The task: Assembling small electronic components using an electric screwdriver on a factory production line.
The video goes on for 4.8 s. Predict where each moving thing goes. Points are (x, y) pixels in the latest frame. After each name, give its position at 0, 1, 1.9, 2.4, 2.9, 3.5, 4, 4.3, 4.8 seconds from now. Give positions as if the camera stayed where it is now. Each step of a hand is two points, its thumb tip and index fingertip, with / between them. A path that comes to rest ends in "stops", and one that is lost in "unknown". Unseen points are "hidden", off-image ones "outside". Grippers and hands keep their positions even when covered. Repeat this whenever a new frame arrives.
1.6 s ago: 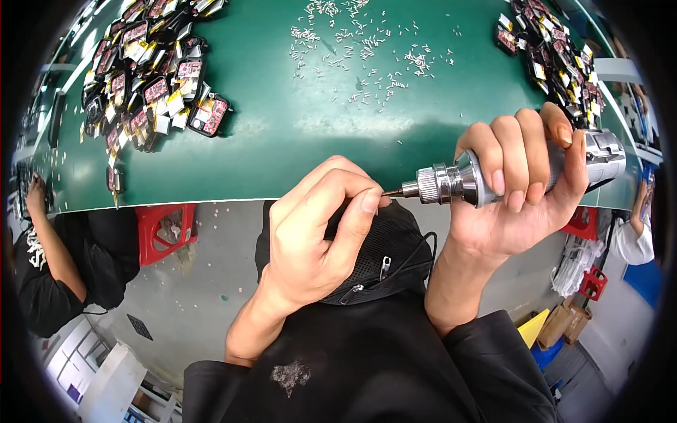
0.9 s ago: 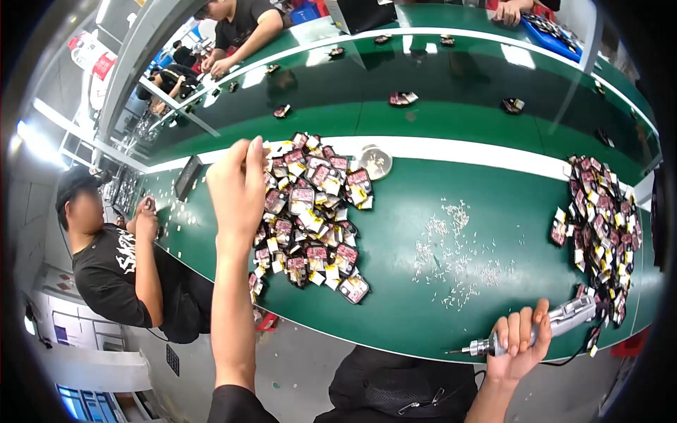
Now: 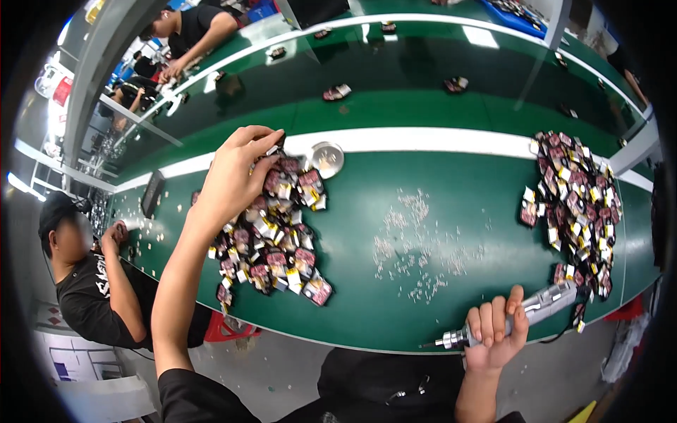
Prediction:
silver electric screwdriver: (508, 318) (434, 361) (461, 332) (424, 338) (500, 360) (503, 322) (510, 325) (508, 330) (474, 372)
black casing with red circuit board: (275, 146) (393, 337) (397, 339) (394, 337) (289, 321) (236, 287) stops
tiny silver screw: (421, 346) hidden (392, 337) hidden hidden hidden hidden hidden hidden
left hand: (267, 159)/(279, 133) (377, 344)/(389, 329) (378, 349)/(389, 332) (378, 347)/(388, 328) (290, 333)/(287, 315) (359, 249)/(366, 234) (365, 230)/(363, 227) (360, 298)/(358, 302) (378, 379)/(381, 376)
right hand: (524, 303)/(514, 309) (413, 353)/(409, 353) (507, 313)/(464, 321) (415, 327)/(415, 323) (519, 368)/(515, 348) (516, 304)/(506, 304) (518, 312)/(508, 314) (521, 313)/(511, 316) (532, 364)/(518, 362)

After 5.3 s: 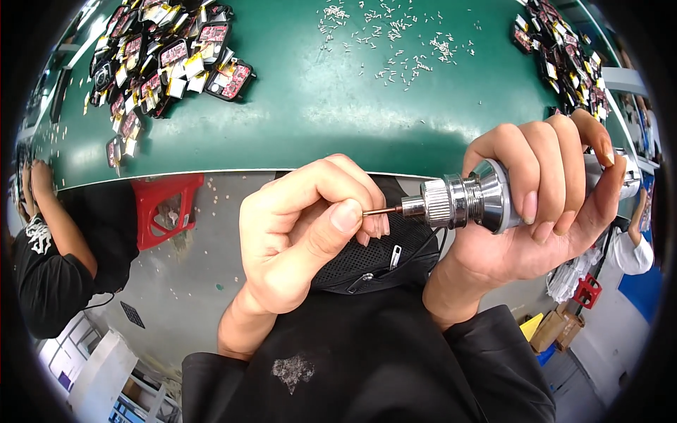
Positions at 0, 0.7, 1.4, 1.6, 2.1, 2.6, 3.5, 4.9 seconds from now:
silver electric screwdriver: (529, 190) (526, 142) (517, 141) (519, 146) (516, 143) (468, 179) (462, 182) (458, 13)
black casing with red circuit board: hidden hidden hidden outside (337, 91) (347, 116) (359, 137) (351, 129)
tiny silver screw: (363, 214) (380, 167) (379, 172) (379, 174) (378, 177) (319, 239) hidden hidden
left hand: (358, 209)/(369, 220) (249, 68)/(266, 75) outside outside (288, 121)/(331, 62) (320, 129)/(335, 97) (324, 168)/(347, 123) (327, 167)/(343, 117)
right hand: (625, 166)/(609, 162) (567, 118)/(552, 118) (521, 129)/(504, 133) (521, 130)/(505, 139) (532, 128)/(517, 129) (445, 170)/(439, 171) (436, 173)/(423, 175) outside/(440, 27)

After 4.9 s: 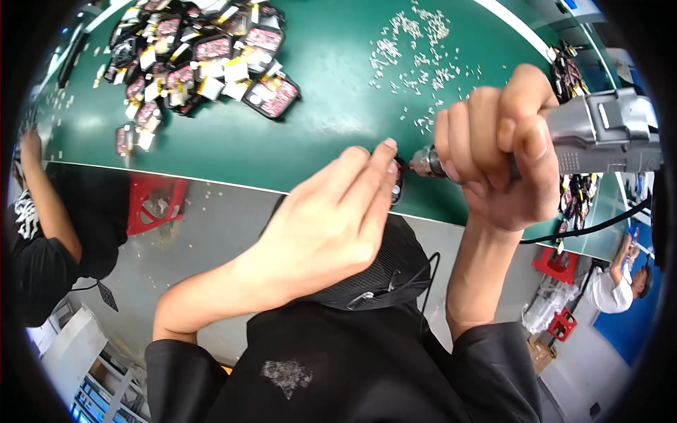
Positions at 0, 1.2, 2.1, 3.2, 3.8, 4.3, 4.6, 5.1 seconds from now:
silver electric screwdriver: (534, 143) (541, 208) (575, 253) (549, 249) (550, 233) (551, 221) (548, 228) (547, 233)
black casing with red circuit board: (395, 180) (103, 95) (103, 95) (103, 95) hidden hidden hidden hidden
tiny silver screw: hidden hidden (419, 236) (412, 248) (428, 229) (433, 219) (439, 228) (432, 225)
left hand: (362, 206)/(388, 166) (357, 54)/(376, 44) (413, 227)/(409, 227) (412, 246)/(408, 248) (423, 225)/(419, 228) (425, 218)/(422, 217) (441, 213)/(422, 230) (431, 212)/(420, 226)
right hand: (542, 134)/(513, 141) (552, 193)/(544, 196) (621, 241)/(614, 240) (607, 236)/(597, 235) unknown

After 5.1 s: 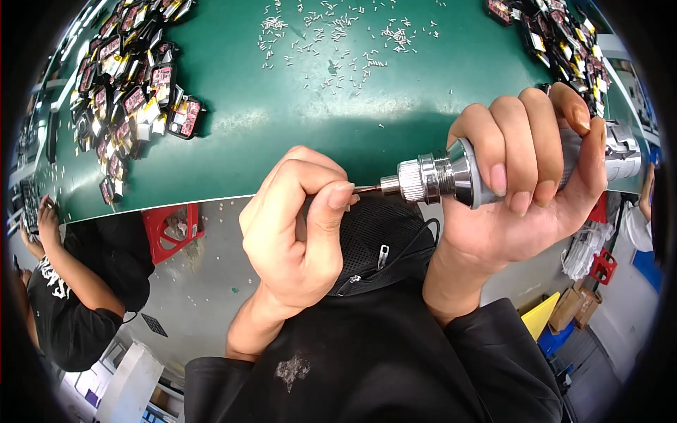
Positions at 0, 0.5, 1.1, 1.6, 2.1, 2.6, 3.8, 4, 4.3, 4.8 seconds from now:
silver electric screwdriver: (520, 165) (510, 143) (512, 138) (526, 174) (516, 188) (513, 199) (521, 138) (540, 132) (539, 138) (538, 149)
tiny silver screw: (353, 190) (350, 174) (356, 174) (327, 200) (340, 226) (343, 227) (405, 170) hidden hidden hidden
left hand: (343, 176)/(339, 196) (328, 154)/(344, 158) (346, 179)/(346, 150) (323, 199)/(344, 203) (329, 220)/(350, 236) (349, 216)/(353, 229) (65, 74)/(60, 76) (81, 60)/(69, 68) (79, 53)/(69, 59) unknown
right hand: (606, 133)/(586, 126) (585, 109)/(569, 104) (585, 104)/(569, 101) (607, 144)/(593, 142) (607, 152)/(588, 154) (618, 173)/(596, 164) (551, 122)/(539, 112) (560, 124)/(547, 123) (565, 121)/(551, 129) (563, 131)/(551, 139)

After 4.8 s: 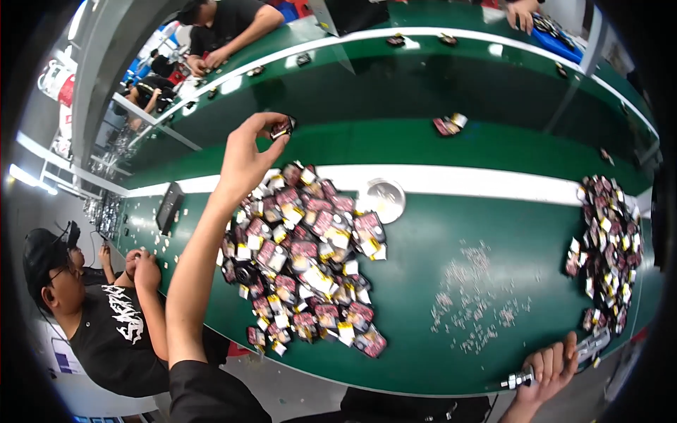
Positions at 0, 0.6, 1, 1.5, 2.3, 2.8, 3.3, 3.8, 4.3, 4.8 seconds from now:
silver electric screwdriver: (559, 361) (524, 383) (477, 409) (470, 400) (503, 407) (500, 384) (474, 395) (521, 396) (539, 367) (544, 367)
black casing with red circuit board: (281, 128) (431, 380) (432, 381) (435, 386) (436, 383) (438, 380) (435, 381) (416, 380) (300, 358) (300, 358)
tiny silver screw: hidden (446, 409) hidden hidden (442, 401) (438, 381) hidden hidden hidden hidden
left hand: (282, 142)/(283, 122) (411, 377)/(431, 366) (411, 374)/(429, 366) (419, 385)/(430, 376) (413, 391)/(427, 372) (417, 387)/(429, 372) (416, 388)/(429, 372) (399, 389)/(413, 374) (395, 336)/(410, 324) (417, 301)/(423, 292)
right hand: (577, 347)/(569, 353) (548, 369)/(538, 374) (467, 409)/(463, 409) (446, 396)/(443, 396) (544, 408)/(519, 409) (542, 377)/(509, 382) (500, 392)/(475, 394) (535, 404)/(529, 390) (555, 354)/(545, 359) (552, 357)/(542, 362)

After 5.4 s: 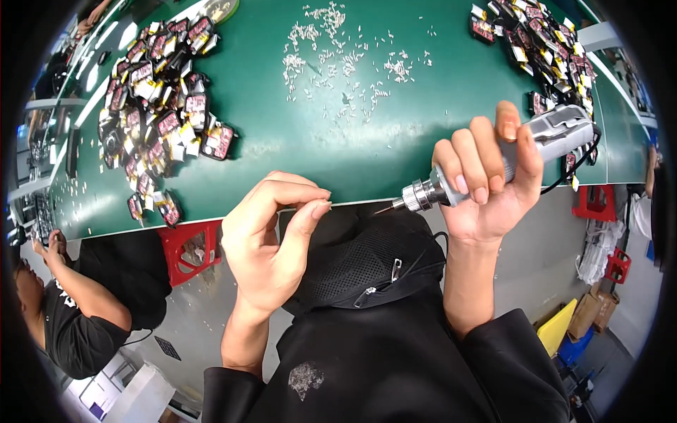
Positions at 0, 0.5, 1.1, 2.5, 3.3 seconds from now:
silver electric screwdriver: (499, 161) (467, 216) (474, 184) (519, 144) (446, 206)
black casing with red circuit board: (104, 57) hidden hidden (88, 56) (328, 175)
tiny silver screw: (329, 201) (329, 249) (337, 228) hidden (331, 274)
left hand: (321, 200)/(317, 196) (319, 243)/(332, 250) (336, 225)/(334, 229) (95, 72)/(93, 67) (298, 198)/(325, 161)
right hand: (529, 131)/(514, 140) (563, 171)/(531, 181) (549, 141)/(519, 148) (550, 133)/(541, 141) (452, 184)/(440, 193)

